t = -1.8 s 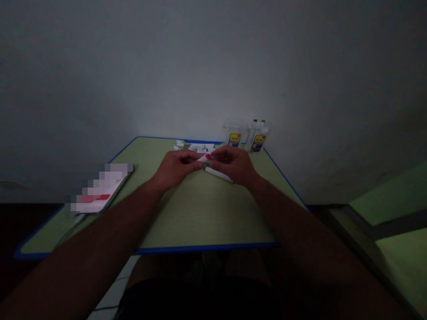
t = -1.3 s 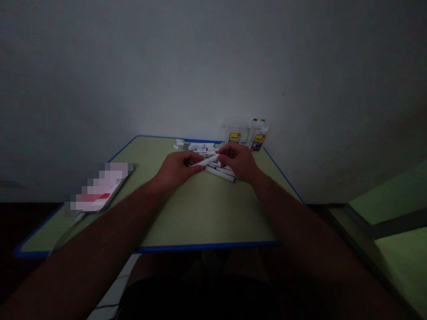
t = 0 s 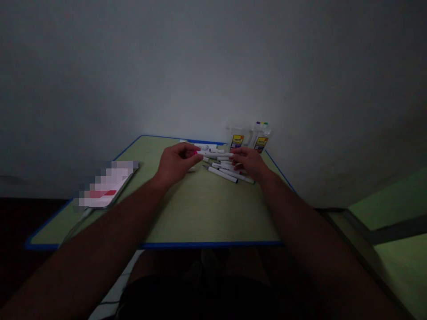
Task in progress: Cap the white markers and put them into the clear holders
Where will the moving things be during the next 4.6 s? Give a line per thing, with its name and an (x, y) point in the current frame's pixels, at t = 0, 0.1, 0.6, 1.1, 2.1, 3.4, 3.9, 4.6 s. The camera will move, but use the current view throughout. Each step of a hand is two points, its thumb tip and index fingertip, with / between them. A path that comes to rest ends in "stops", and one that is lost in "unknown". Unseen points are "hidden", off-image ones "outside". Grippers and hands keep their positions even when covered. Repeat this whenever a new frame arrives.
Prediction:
white marker with pink ends: (215, 155) (215, 155) (216, 153) (258, 123) hidden (267, 133) stops
left hand: (203, 156)/(201, 151) (204, 157)/(202, 151) (199, 158)/(201, 154) (195, 156)/(198, 155) (196, 158)/(197, 158) (193, 157)/(196, 157) (182, 153)/(184, 152) (177, 156)/(177, 157)
right hand: (230, 157)/(232, 153) (229, 158)/(231, 154) (232, 147)/(236, 149) (280, 119)/(283, 122) unknown

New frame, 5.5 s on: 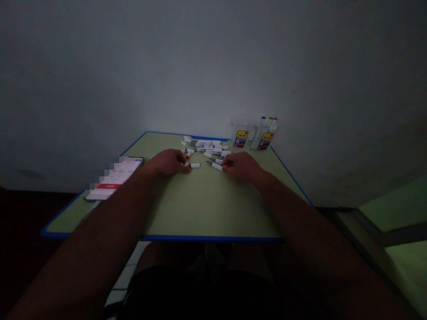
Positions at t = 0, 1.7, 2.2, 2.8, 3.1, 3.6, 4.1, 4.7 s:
white marker with dark blue end: (222, 169) (225, 164) (227, 160) (227, 163) (228, 161) (228, 163) stops
white marker cap with dark blue tip: (186, 164) hidden (183, 149) (187, 145) (190, 148) stops
right hand: (225, 167)/(222, 166) (223, 161)/(220, 158) (224, 157)/(223, 157) (223, 158)/(220, 156) (223, 160)/(220, 159) (222, 161)/(222, 161) stops

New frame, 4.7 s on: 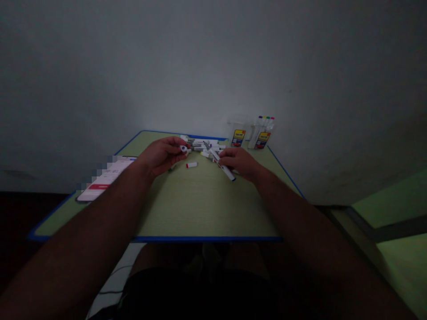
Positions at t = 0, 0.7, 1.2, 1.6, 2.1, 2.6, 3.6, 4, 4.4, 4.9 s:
white marker with dark blue end: (222, 164) (221, 162) (220, 154) (219, 156) (218, 157) (216, 157) (213, 154) (212, 153) (215, 151) (217, 158)
white marker cap with dark blue tip: (184, 149) (188, 147) (188, 145) (187, 144) (190, 149) (193, 151) (192, 155) (193, 157) (191, 154) (195, 151)
left hand: (183, 152)/(184, 145) (187, 147)/(189, 145) (189, 143)/(185, 145) (190, 150)/(189, 143) (194, 155)/(192, 147) (196, 157)/(194, 150) (198, 160)/(197, 155) (198, 161)/(197, 156) (197, 159)/(195, 154) (201, 157)/(198, 150)
right hand: (218, 163)/(218, 162) (218, 162)/(220, 162) (217, 160)/(220, 155) (218, 160)/(218, 155) (218, 160)/(217, 155) (217, 161)/(215, 155) (215, 158)/(219, 150) (212, 160)/(214, 150) (217, 154)/(219, 148) (218, 160)/(219, 157)

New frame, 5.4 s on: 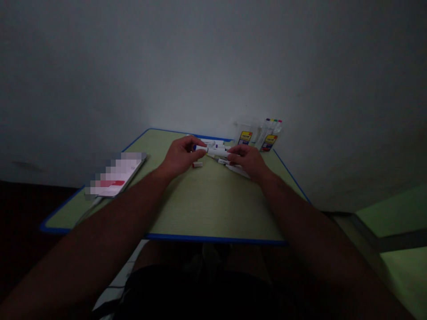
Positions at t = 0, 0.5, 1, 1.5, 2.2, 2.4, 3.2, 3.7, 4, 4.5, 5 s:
white marker cap with dark blue tip: (200, 148) (199, 148) (200, 150) (200, 152) (201, 157) (200, 155) (199, 151) (200, 150) (201, 150) (199, 154) (199, 154)
left hand: (206, 152)/(204, 148) (204, 152)/(203, 147) (206, 149)/(200, 157) (209, 152)/(201, 156) (206, 157)/(208, 155) (205, 157)/(207, 155) (202, 153)/(201, 154) (206, 152)/(204, 150) (207, 152)/(205, 149) (204, 155)/(203, 154) (203, 156)/(206, 153)
right hand: (225, 157)/(228, 154) (226, 155)/(229, 153) (227, 156)/(228, 153) (226, 158)/(228, 154) (221, 157)/(228, 150) (223, 155)/(228, 149) (230, 148)/(234, 146) (227, 155)/(231, 150) (225, 157)/(229, 153) (226, 153)/(230, 148) (222, 156)/(227, 150)

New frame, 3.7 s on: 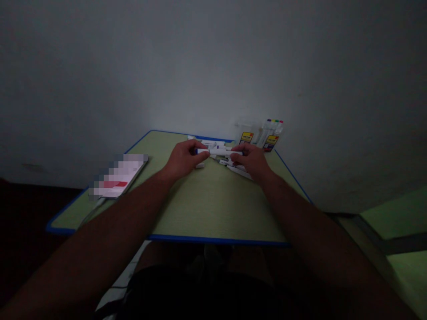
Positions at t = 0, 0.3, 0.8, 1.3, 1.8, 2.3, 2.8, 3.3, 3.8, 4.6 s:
white marker with dark blue end: (225, 153) (225, 154) (221, 153) (218, 153) (213, 149) (211, 152) (212, 152) (213, 152) (211, 148) (204, 151)
white marker cap with dark blue tip: (202, 151) (203, 151) (201, 155) (200, 155) (194, 150) (192, 152) (193, 151) (195, 152) (192, 144) (199, 131)
left hand: (208, 153)/(205, 151) (209, 153)/(206, 150) (206, 156)/(204, 155) (205, 157)/(207, 154) (201, 151)/(201, 149) (206, 156)/(204, 152) (205, 155)/(203, 152) (206, 153)/(204, 152) (204, 150)/(198, 144) (208, 145)/(202, 149)
right hand: (229, 155)/(232, 151) (227, 158)/(231, 154) (227, 154)/(231, 149) (224, 157)/(228, 151) (231, 148)/(234, 146) (229, 154)/(231, 152) (228, 155)/(230, 153) (230, 154)/(232, 152) (231, 154)/(233, 151) (225, 159)/(227, 161)

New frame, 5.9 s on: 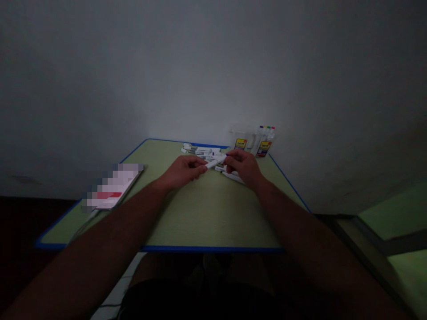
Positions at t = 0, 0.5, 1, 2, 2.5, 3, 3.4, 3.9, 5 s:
white marker with dark blue end: (210, 164) (218, 155) (217, 154) (220, 154) (223, 153) (270, 122) (284, 124) (274, 130) (260, 140)
white marker cap with dark blue tip: (222, 156) (234, 151) (233, 150) (236, 152) (240, 149) (289, 120) (302, 121) (283, 122) (263, 129)
left hand: (208, 169)/(209, 168) (200, 163)/(202, 159) (198, 160)/(200, 158) (199, 161)/(202, 154) (201, 159)/(203, 155) (200, 162)/(202, 160) (200, 162)/(203, 160) (200, 163)/(203, 161) (201, 164)/(203, 164)
right hand: (223, 158)/(226, 157) (234, 151)/(237, 150) (234, 151)/(237, 153) (237, 151)/(239, 149) (240, 148)/(243, 147) (293, 120)/(296, 118) (311, 119)/(313, 116) (287, 118)/(286, 116) (267, 129)/(266, 128)

